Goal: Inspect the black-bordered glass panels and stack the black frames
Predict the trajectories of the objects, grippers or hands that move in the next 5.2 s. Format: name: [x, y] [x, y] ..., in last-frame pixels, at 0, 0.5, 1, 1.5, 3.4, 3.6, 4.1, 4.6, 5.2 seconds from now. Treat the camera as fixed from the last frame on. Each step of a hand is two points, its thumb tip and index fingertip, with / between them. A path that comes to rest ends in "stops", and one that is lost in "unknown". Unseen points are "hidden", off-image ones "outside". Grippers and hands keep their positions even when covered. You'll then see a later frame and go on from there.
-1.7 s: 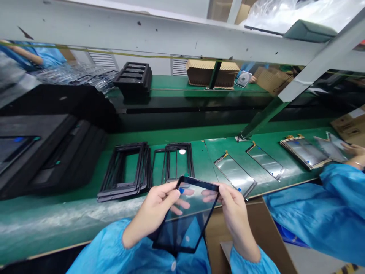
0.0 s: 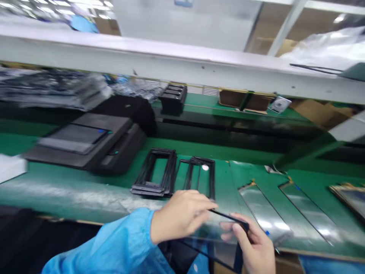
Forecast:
black-bordered glass panel with frame: [212, 239] [98, 122] [104, 119] [109, 117] [109, 117] [109, 117] [109, 117] [109, 117] hidden
black-bordered glass panel: [263, 213] [263, 213] [263, 213] [255, 225] hidden [226, 223] [224, 221] [223, 221] [228, 236]
black plastic frame: [156, 170] [156, 170] [156, 170] [158, 168] [218, 215] [218, 218] [219, 223] [217, 224] [212, 239]
left hand: [213, 221]/[223, 213] [88, 104]/[87, 99] [132, 116]/[132, 117] [192, 158]/[191, 154] [208, 193]/[210, 181] [207, 192]/[208, 180] [205, 190]/[206, 177] [206, 193]/[206, 182] [201, 206]/[203, 196]

